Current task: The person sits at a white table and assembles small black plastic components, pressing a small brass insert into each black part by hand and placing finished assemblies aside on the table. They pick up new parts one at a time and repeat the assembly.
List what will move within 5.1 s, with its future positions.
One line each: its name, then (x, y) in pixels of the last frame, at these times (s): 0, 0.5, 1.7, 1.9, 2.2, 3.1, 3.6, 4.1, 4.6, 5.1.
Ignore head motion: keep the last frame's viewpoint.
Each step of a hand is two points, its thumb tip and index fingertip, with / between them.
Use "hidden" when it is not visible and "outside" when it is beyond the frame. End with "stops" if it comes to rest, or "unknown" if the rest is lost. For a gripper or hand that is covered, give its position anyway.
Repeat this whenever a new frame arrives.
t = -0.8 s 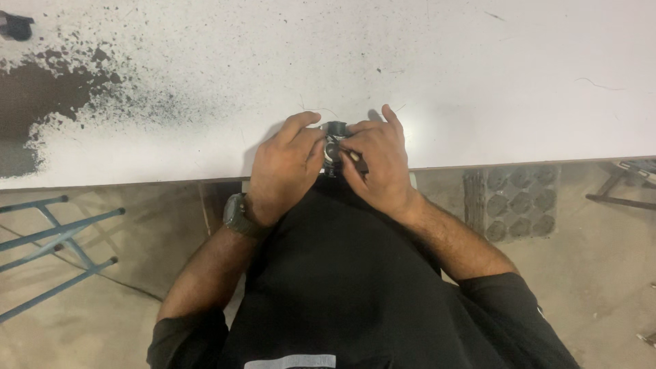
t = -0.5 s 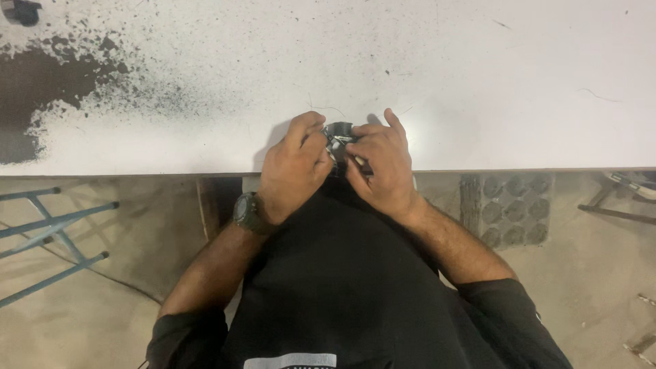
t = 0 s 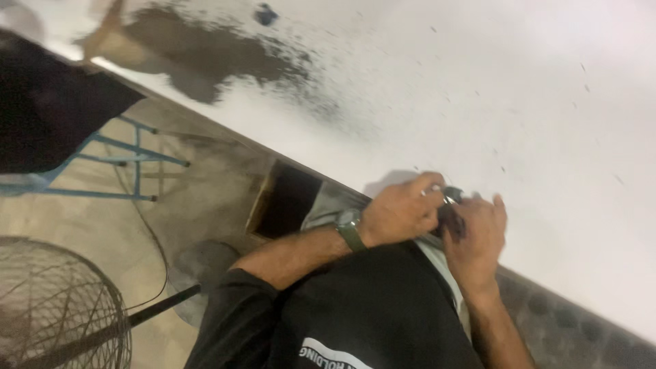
black plastic component: (448, 200) (245, 71) hidden hidden hidden hidden hidden hidden hidden hidden
black plastic component: (265, 14) (265, 14) (419, 220) (428, 211) (427, 220) (415, 212) (419, 211) stops
small metal tool with yellowish handle: hidden hidden (450, 200) (462, 197) (449, 201) (455, 214) (433, 240) (431, 240) (425, 244) (427, 237)
left hand: (432, 212)/(437, 200) (256, 58)/(244, 45) (420, 213)/(443, 187) (412, 190)/(439, 161) (419, 218)/(443, 203) (412, 217)/(414, 207) (413, 216)/(416, 210) (416, 213)/(417, 208) (412, 211)/(414, 209) (410, 210)/(416, 205)
right hand: (450, 218)/(456, 207) (623, 189)/(640, 191) (427, 233)/(438, 205) (431, 222)/(448, 205) (424, 222)/(444, 207) (429, 228)/(443, 215) (424, 230)/(433, 222) (422, 231)/(429, 224) (421, 231)/(425, 228) (422, 226)/(424, 222)

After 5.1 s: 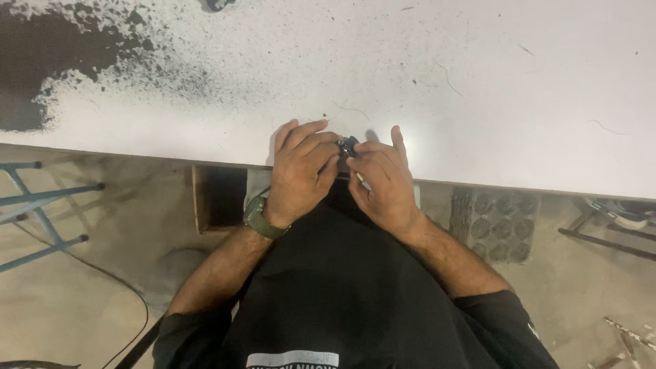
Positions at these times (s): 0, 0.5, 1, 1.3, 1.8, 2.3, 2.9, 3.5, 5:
black plastic component: (347, 149) (350, 148) (346, 155) (344, 154) (354, 156) (359, 148) (78, 12) hidden hidden
black plastic component: (215, 3) (215, 3) (215, 3) (215, 3) (215, 3) (248, 27) (285, 52) (340, 147) (351, 152)
small metal tool with yellowish handle: (361, 179) (372, 127) (360, 138) (363, 136) (367, 182) (374, 175) (427, 135) (357, 130) (365, 182)
left hand: (334, 158)/(338, 151) (333, 156)/(333, 140) (337, 160)/(339, 151) (333, 153)/(331, 150) (342, 160)/(336, 157) (344, 155)/(340, 154) (294, 69)/(294, 50) (315, 155)/(313, 117) (345, 165)/(342, 166)
right hand: (354, 169)/(352, 166) (352, 164)/(362, 139) (346, 169)/(356, 148) (349, 171)/(357, 148) (358, 178)/(364, 169) (372, 164)/(372, 156) (427, 137)/(422, 127) (342, 163)/(351, 141) (356, 175)/(357, 166)

